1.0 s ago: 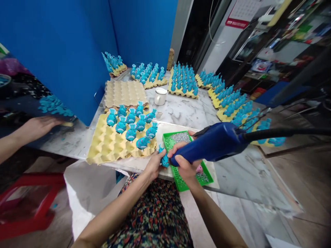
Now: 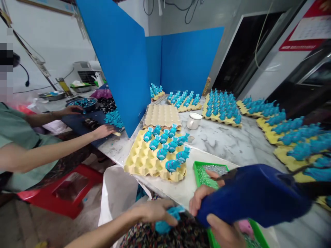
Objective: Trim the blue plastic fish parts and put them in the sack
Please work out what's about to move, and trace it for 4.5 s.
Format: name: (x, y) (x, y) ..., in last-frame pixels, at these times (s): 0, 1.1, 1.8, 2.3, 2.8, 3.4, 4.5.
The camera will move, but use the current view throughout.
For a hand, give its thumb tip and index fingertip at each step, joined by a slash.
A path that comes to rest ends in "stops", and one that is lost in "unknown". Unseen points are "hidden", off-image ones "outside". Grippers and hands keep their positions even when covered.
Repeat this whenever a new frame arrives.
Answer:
dark blue electric screwdriver: (251, 198) (239, 164) (248, 172) (251, 173) (234, 171) (232, 168) (259, 186)
blue plastic fish: (173, 165) (177, 166) (197, 194) (198, 195) (197, 197) (192, 192) (196, 188)
left hand: (168, 231)/(169, 218) (181, 167)/(177, 168) (200, 191)/(199, 193) (201, 192)/(199, 194) (199, 192)/(198, 197) (200, 188)/(196, 190) (203, 180)/(198, 182)
right hand: (206, 209)/(202, 184) (217, 169)/(222, 168) (221, 172)/(227, 172) (213, 173)/(224, 160) (205, 174)/(214, 166) (212, 172)/(215, 173) (216, 184)/(221, 180)

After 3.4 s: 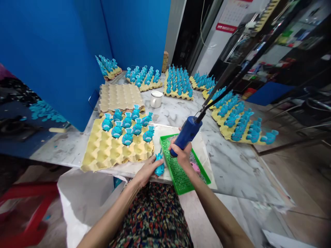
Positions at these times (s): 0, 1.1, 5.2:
dark blue electric screwdriver: (186, 136) (202, 144) hidden
left hand: (165, 159)/(163, 162) (167, 152)/(164, 155) (131, 142)/(125, 142)
right hand: (172, 144)/(175, 143) (175, 153)/(178, 148) unknown

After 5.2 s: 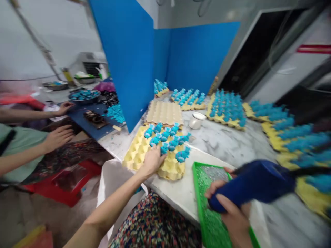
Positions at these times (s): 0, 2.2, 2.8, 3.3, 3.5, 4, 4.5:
dark blue electric screwdriver: hidden (239, 164) (230, 158) (232, 163) (238, 162) (244, 162) (226, 161)
blue plastic fish: (163, 149) hidden (192, 185) (189, 182) (192, 184) stops

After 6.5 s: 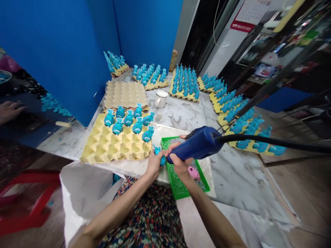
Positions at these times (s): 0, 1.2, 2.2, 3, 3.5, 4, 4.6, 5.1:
dark blue electric screwdriver: (195, 145) (187, 142) (204, 147) (184, 143) (190, 124) (197, 122) (190, 129) (191, 130)
blue plastic fish: (161, 157) (160, 161) (161, 161) (161, 172) (153, 167) hidden hidden hidden
blue plastic fish: (117, 127) (117, 127) (117, 127) (117, 127) (117, 127) (117, 127) (116, 125) (160, 160)
left hand: (167, 150)/(163, 150) (165, 153)/(161, 156) (165, 150)/(164, 155) (168, 160)/(168, 164) (156, 155)/(163, 162) unknown
right hand: (169, 152)/(177, 142) (170, 148)/(175, 142) (173, 157)/(174, 153) (159, 163)/(159, 162) (172, 135)/(179, 129) (181, 135)/(192, 122) (175, 137)/(179, 135) (176, 137)/(178, 137)

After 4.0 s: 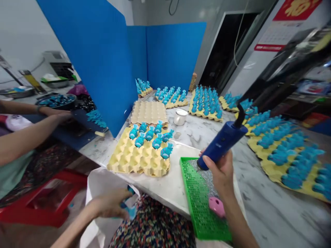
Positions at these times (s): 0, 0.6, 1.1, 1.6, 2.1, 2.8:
dark blue electric screwdriver: (221, 144) (214, 151) (214, 152) (215, 154) (229, 154) (210, 161)
blue plastic fish: (140, 141) (139, 138) (179, 180) (181, 183) (180, 183) (180, 186)
right hand: (203, 156)/(215, 143) (196, 157)/(201, 155) (197, 157)/(200, 157) (196, 158)/(198, 160) (201, 159)/(204, 154) (185, 165)/(193, 153)

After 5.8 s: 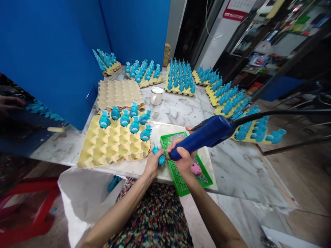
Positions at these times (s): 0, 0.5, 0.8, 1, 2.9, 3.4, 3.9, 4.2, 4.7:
dark blue electric screwdriver: (204, 136) (194, 146) (190, 144) (188, 143) hidden hidden (196, 140) (203, 131) (197, 132)
blue plastic fish: (160, 156) (161, 155) (162, 153) (161, 160) (159, 156) (124, 197) hidden hidden hidden
blue plastic fish: (104, 121) (104, 121) (104, 121) (104, 121) (104, 121) (104, 121) (103, 120) (102, 115) (160, 163)
left hand: (166, 149)/(161, 153) (168, 148)/(165, 146) (169, 148)/(164, 149) (171, 153)/(168, 155) (165, 151)/(163, 152) (122, 215)/(128, 199) (111, 122)/(104, 120) (109, 115)/(102, 114) (164, 157)/(165, 157)
right hand: (178, 148)/(177, 145) (166, 154)/(169, 152) unknown

